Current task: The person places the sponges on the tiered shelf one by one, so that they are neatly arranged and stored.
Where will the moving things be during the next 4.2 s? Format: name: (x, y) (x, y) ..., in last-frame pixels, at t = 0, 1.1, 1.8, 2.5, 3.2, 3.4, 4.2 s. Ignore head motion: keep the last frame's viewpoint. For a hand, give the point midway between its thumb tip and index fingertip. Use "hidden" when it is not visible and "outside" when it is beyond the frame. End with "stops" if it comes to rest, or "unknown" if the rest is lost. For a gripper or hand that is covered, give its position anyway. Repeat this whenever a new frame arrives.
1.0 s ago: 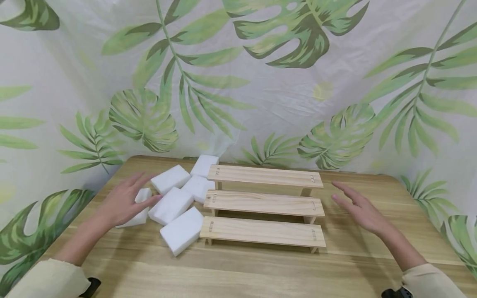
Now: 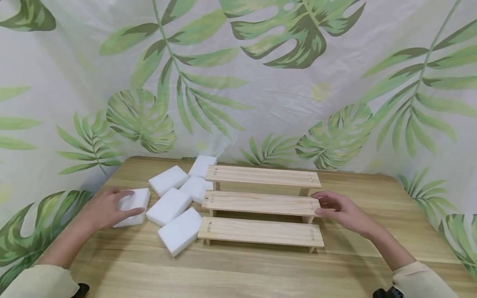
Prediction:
white sponge: (132, 207) (135, 192) (145, 182) (166, 172) (183, 165) (188, 162) (212, 162)
left hand: (131, 201) (125, 190) (135, 184) (155, 176) (172, 167) (178, 165) (200, 164)

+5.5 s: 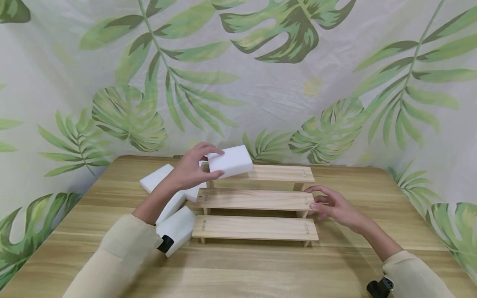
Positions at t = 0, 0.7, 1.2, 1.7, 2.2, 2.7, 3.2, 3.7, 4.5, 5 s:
white sponge: (230, 162) (246, 167) (255, 168) (265, 167) (273, 165) (280, 166) (282, 165) stops
left hand: (215, 164) (231, 168) (240, 169) (248, 169) (257, 167) (263, 167) stops

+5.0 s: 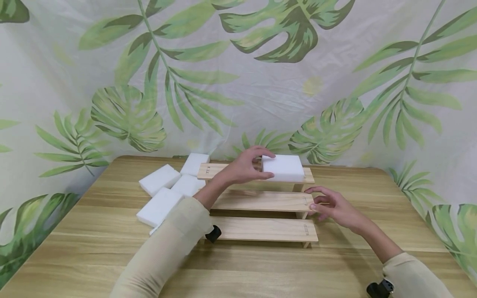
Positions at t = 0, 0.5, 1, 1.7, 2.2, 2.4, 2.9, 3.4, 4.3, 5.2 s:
white sponge: (160, 180) (160, 180) (160, 180) (160, 180) (160, 180) (160, 180) (160, 180) (161, 180) (157, 179) (159, 168)
left hand: (264, 167) (250, 165) (233, 167) (202, 168) (173, 171) (162, 172) (150, 175) (150, 181) (146, 181) (148, 170)

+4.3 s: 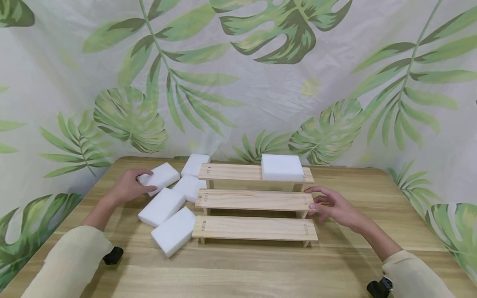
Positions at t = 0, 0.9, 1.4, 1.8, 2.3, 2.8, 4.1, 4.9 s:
white sponge: (159, 178) (161, 168) (169, 163) (174, 158) (184, 156) (194, 155) (212, 158) (224, 161)
left hand: (148, 181) (150, 170) (157, 167) (161, 162) (169, 159) (179, 159) (197, 161) (208, 164)

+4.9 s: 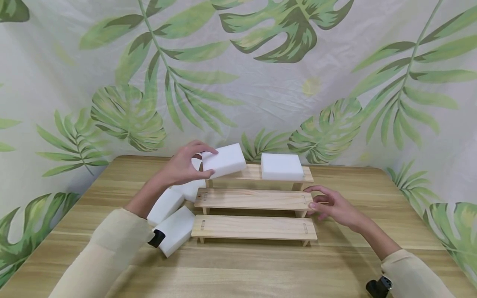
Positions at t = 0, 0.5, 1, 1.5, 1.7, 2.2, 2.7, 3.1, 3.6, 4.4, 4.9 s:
white sponge: (224, 161) (229, 164) (232, 164) stops
left hand: (207, 163) (212, 166) (216, 165) (217, 166) (218, 166) (218, 166) (219, 166) (210, 164) (189, 171) (162, 197) (158, 207)

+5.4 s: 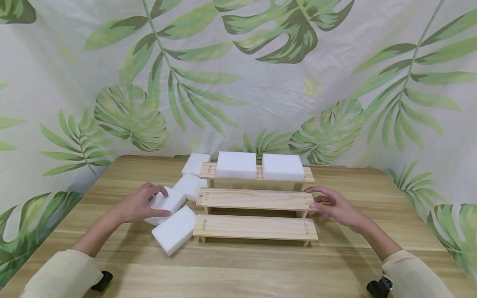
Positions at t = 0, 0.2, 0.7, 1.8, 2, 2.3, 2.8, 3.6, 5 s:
white sponge: (164, 204) (163, 204) (159, 201) (161, 192) (162, 191) (167, 191) (171, 188) (185, 188) (219, 193)
left hand: (162, 205) (161, 204) (152, 205) (151, 194) (152, 193) (156, 194) (161, 197) (176, 197) (206, 199)

